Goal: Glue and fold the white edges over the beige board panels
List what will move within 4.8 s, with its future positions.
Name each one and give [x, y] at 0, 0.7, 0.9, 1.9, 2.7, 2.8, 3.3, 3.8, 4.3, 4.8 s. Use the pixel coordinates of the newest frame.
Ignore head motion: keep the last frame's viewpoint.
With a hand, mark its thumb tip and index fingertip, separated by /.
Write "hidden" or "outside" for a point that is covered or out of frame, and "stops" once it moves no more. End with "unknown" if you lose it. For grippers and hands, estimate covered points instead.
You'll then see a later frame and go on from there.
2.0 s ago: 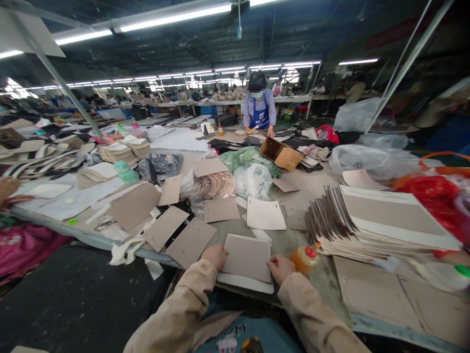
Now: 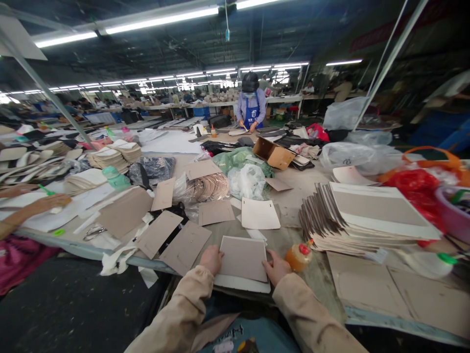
left hand: [221, 253]/[219, 255] [221, 253]/[220, 255] [225, 258]/[220, 252] [228, 270]/[219, 249] [238, 273]/[218, 250] [238, 273]/[219, 250] [238, 270]/[219, 249] [238, 270]/[220, 249] [238, 270]/[220, 248] [238, 267]/[221, 245]
right hand: [265, 262]/[265, 253] [265, 262]/[266, 263] [265, 262]/[266, 263] [265, 261]/[266, 263] [265, 261]/[266, 263] [265, 261]/[266, 263] [265, 261]/[266, 263] [266, 261]/[267, 263] [265, 261]/[266, 262] [266, 257]/[267, 258]

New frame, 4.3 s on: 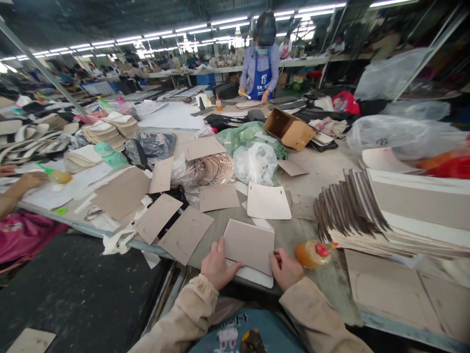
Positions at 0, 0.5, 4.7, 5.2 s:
beige board: [249, 246] [249, 243] [252, 279] [246, 299]
white backing sheet: [248, 254] [248, 254] [251, 280] [246, 299]
left hand: [241, 262]/[223, 237] [242, 258]/[224, 234] [220, 306]/[217, 267] [216, 257]/[223, 257]
right hand: [272, 255]/[272, 255] [273, 251]/[273, 251] [274, 314]/[268, 286] [281, 344]/[268, 304]

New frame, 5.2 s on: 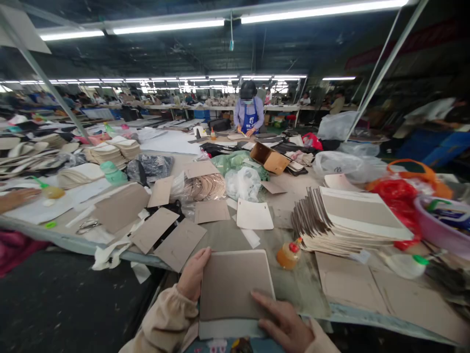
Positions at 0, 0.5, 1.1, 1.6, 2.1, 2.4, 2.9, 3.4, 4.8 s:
beige board: [235, 285] [238, 289] [239, 287] [238, 286] [240, 286] [239, 286] [238, 288] [238, 287] [229, 268]
white backing sheet: [235, 293] [239, 297] [240, 295] [239, 295] [241, 295] [240, 295] [239, 296] [239, 295] [229, 277]
left hand: [212, 249]/[217, 253] [215, 254]/[216, 263] [214, 256]/[215, 267] [212, 257]/[214, 268] [213, 259]/[215, 269] [211, 257]/[212, 269] [210, 258]/[212, 269] [210, 258]/[212, 268] [215, 244]/[217, 254]
right hand: [263, 322]/[253, 292] [268, 317]/[270, 278] [267, 306]/[273, 284] [267, 304]/[269, 284] [269, 299]/[270, 281] [267, 302]/[269, 282] [266, 302]/[269, 284] [269, 295]/[268, 285] [238, 278]/[239, 255]

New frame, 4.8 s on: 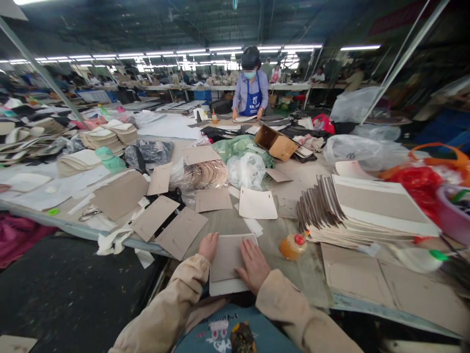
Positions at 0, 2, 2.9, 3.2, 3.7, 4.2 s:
white backing sheet: [231, 265] [241, 262] stops
amber glue bottle with red nozzle: [293, 247] [287, 243] [233, 244] [241, 244] [272, 242] [233, 245]
left hand: [217, 233]/[218, 243] [235, 294]/[242, 267] [235, 281]/[242, 266] [235, 286]/[242, 266] [235, 292]/[242, 267] [235, 284]/[242, 266]
right hand: [240, 268]/[241, 245] [281, 248]/[295, 234] [240, 242]/[233, 240] [248, 243]/[241, 241] [282, 244]/[272, 239] [245, 245]/[234, 241]

